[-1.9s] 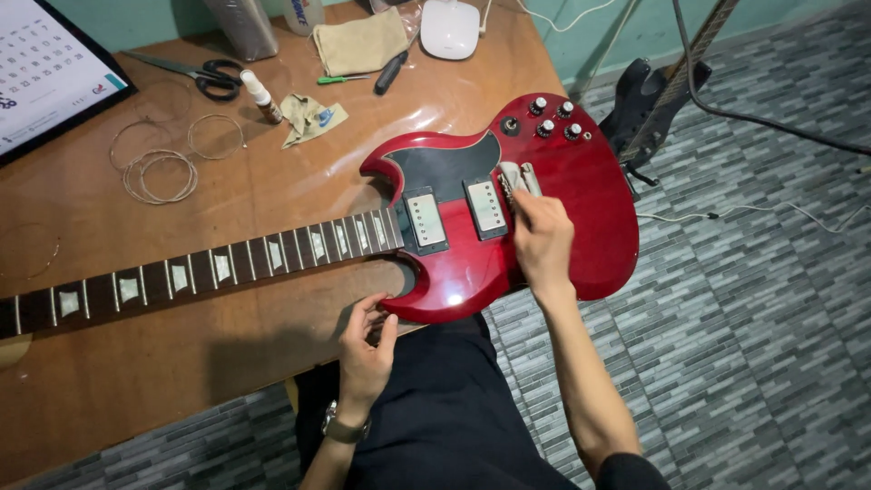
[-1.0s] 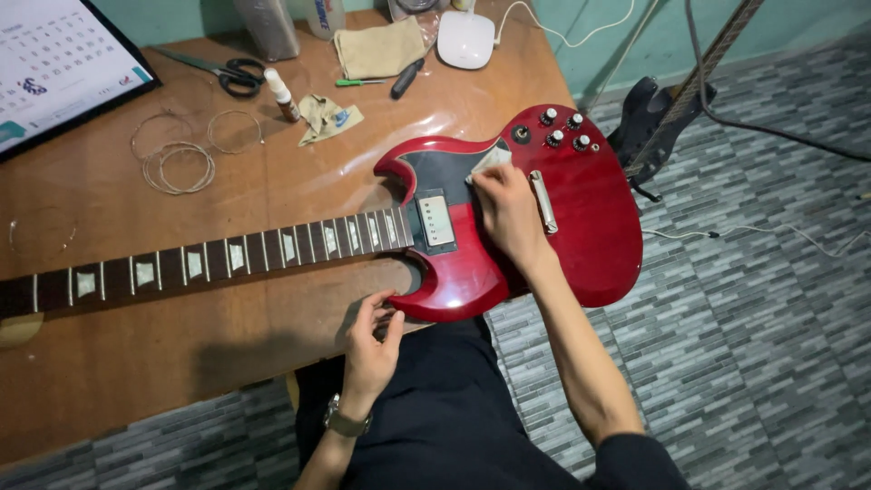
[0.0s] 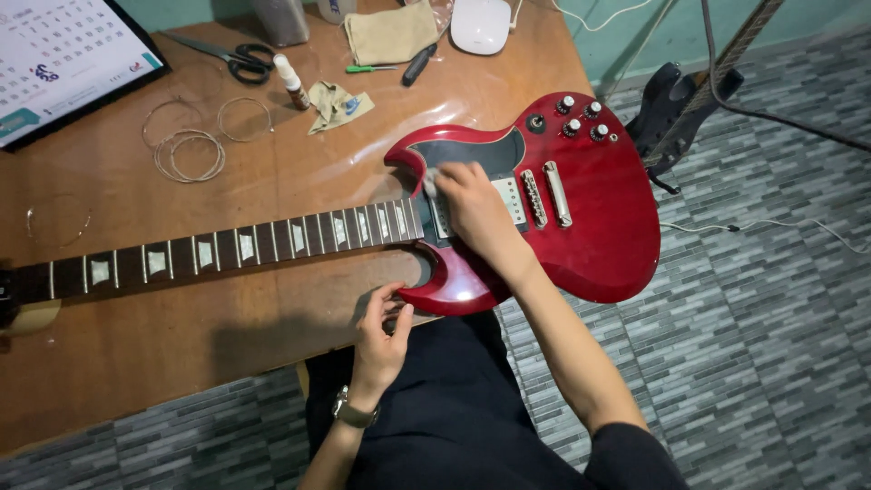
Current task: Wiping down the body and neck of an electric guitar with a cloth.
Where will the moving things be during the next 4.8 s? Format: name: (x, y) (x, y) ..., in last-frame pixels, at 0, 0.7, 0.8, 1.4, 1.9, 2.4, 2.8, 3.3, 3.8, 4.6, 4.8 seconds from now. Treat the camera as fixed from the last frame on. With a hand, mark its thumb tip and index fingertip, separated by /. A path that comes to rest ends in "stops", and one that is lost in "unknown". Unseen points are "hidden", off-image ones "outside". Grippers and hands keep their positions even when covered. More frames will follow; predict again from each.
light gray cleaning cloth: (433, 184) (463, 272) (426, 274) (415, 275) (505, 261) (549, 261) (465, 318) (481, 323) (469, 292) (492, 270) (484, 267)
left hand: (407, 303)/(400, 281) (399, 301)/(400, 281) (394, 299)/(398, 282) (354, 299)/(355, 281) (369, 305)/(374, 290) (384, 306)/(386, 290) (466, 328)/(448, 284) (498, 350)/(487, 301) (425, 270)/(419, 262) (446, 252)/(441, 251) (441, 250)/(436, 250)
right hand: (449, 195)/(434, 189) (463, 280)/(458, 275) (432, 302)/(426, 287) (418, 306)/(395, 284) (484, 308)/(489, 267) (514, 296)/(533, 262) (483, 298)/(469, 302) (488, 315)/(485, 309) (503, 266)/(528, 240) (565, 288)/(575, 280) (519, 269)/(548, 253)

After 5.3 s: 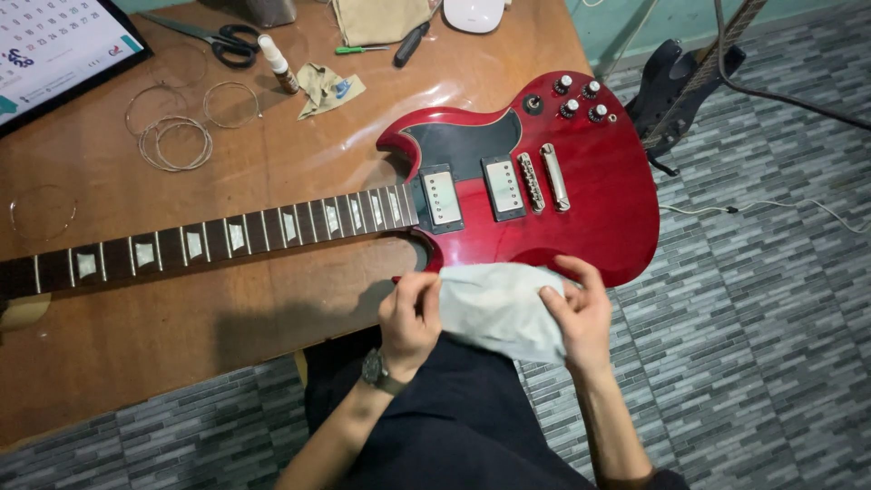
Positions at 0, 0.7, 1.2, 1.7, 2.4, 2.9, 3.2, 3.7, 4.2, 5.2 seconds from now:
light gray cleaning cloth: (501, 309) (453, 251) (574, 241) (548, 255) (576, 252) (444, 263) (452, 258) (607, 169) (625, 198) (619, 133)
left hand: (436, 280)/(434, 275) (384, 265)/(384, 255) (383, 279)/(387, 272) (362, 278)/(371, 271) (369, 273)/(385, 270) (350, 277)/(361, 269) (351, 278)/(359, 270) (384, 284)/(389, 270) (392, 284)/(397, 272) (400, 279)/(413, 277)
right hand: (548, 290)/(561, 266) (411, 307)/(419, 257) (512, 273)/(545, 233) (514, 292)/(524, 264) (522, 284)/(549, 245) (395, 325)/(397, 272) (414, 304)/(415, 260) (588, 178)/(600, 149) (621, 202)/(642, 180) (634, 123)/(619, 121)

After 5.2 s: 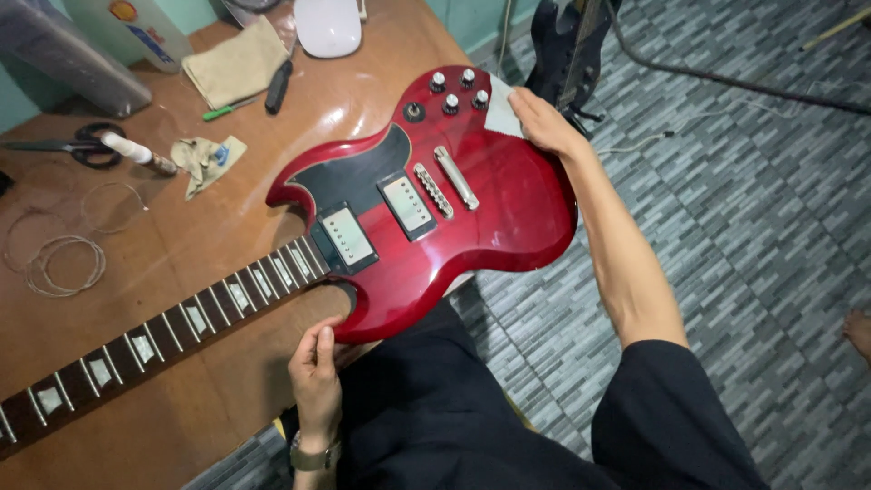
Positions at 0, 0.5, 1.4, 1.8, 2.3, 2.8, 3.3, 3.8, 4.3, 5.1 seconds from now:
light gray cleaning cloth: (505, 109) (550, 192) (545, 193) (539, 234) (402, 292) (364, 304) (517, 247) (463, 256) (368, 310) (481, 238)
left hand: (326, 329)/(341, 321) (327, 327)/(344, 321) (327, 329)/(344, 321) (324, 328)/(340, 320) (315, 333)/(333, 315) (296, 352)/(294, 325) (323, 345)/(326, 322) (306, 361)/(312, 321) (288, 390)/(291, 329) (318, 353)/(316, 320)
right hand: (513, 97)/(504, 97) (563, 196)/(566, 163) (563, 194)/(561, 161) (537, 262)/(532, 223) (392, 335)/(371, 304) (341, 353)/(324, 338) (519, 264)/(508, 239) (456, 270)/(434, 251) (355, 347)/(332, 328) (488, 259)/(465, 231)

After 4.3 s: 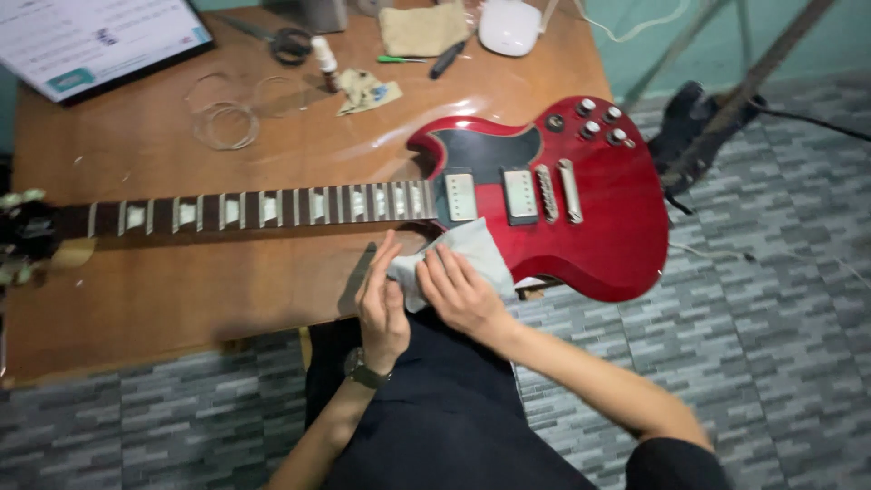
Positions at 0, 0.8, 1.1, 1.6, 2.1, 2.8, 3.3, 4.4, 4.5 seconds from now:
light gray cleaning cloth: (455, 264) (569, 252) (622, 198) (625, 114) (473, 127) (462, 124) (407, 154) (450, 163) (454, 160)
left hand: (389, 284)/(400, 244) (407, 275)/(411, 251) (412, 274)/(415, 252) (409, 277)/(415, 255) (411, 277)/(414, 258) (412, 277)/(416, 261) (415, 276)/(415, 259) (426, 282)/(418, 261) (426, 281)/(418, 260)
right hand: (430, 289)/(418, 265) (567, 273)/(559, 240) (618, 230)/(635, 200) (620, 113)/(613, 114) (478, 125)/(473, 128) (467, 127)/(470, 121) (408, 134)/(413, 138) (439, 196)/(421, 175) (437, 191)/(425, 174)

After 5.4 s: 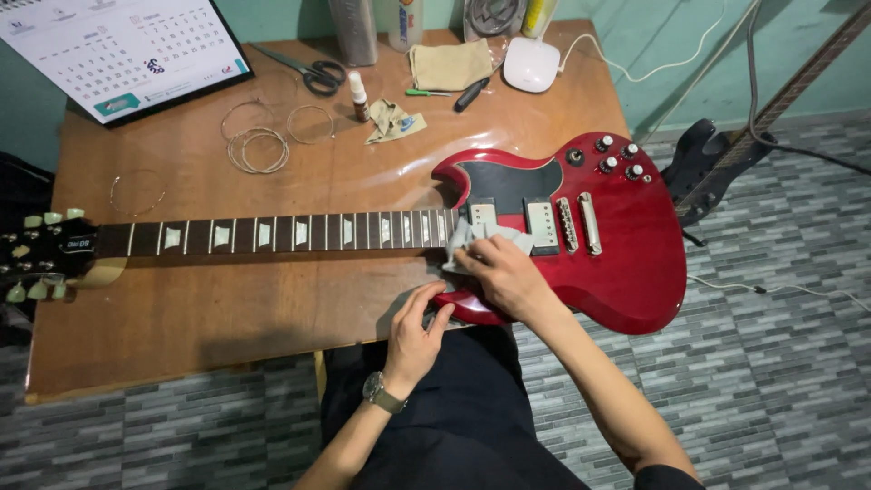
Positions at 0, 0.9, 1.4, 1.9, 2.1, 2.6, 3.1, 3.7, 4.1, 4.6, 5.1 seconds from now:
light gray cleaning cloth: (486, 244) (508, 271) (531, 237) (513, 239) (507, 220) (505, 212) (507, 232) (518, 265) (510, 249) (527, 244) (511, 222)
right hand: (470, 261)/(455, 254) (492, 268)/(480, 265) (552, 237)/(551, 233) (528, 256)/(514, 231) (520, 240)/(503, 220) (472, 252)/(504, 216) (498, 243)/(502, 222) (523, 273)/(523, 258) (511, 241)/(504, 239) (509, 271)/(508, 253) (506, 215)/(510, 216)

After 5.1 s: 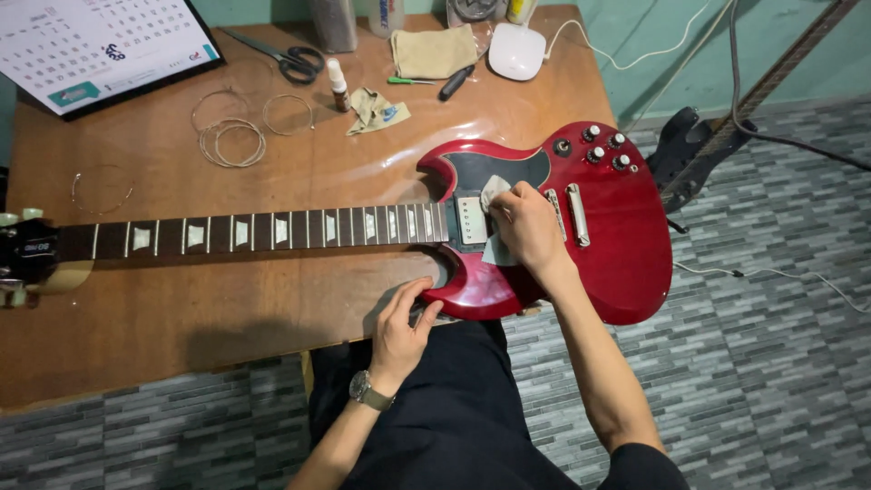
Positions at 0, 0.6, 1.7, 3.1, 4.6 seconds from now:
light gray cleaning cloth: (497, 215) (499, 249) (499, 245) (506, 240) (511, 275)
right hand: (492, 209)/(496, 209) (494, 214)/(491, 217) (503, 215)/(493, 213) (507, 244)/(499, 243) (519, 278)/(510, 268)

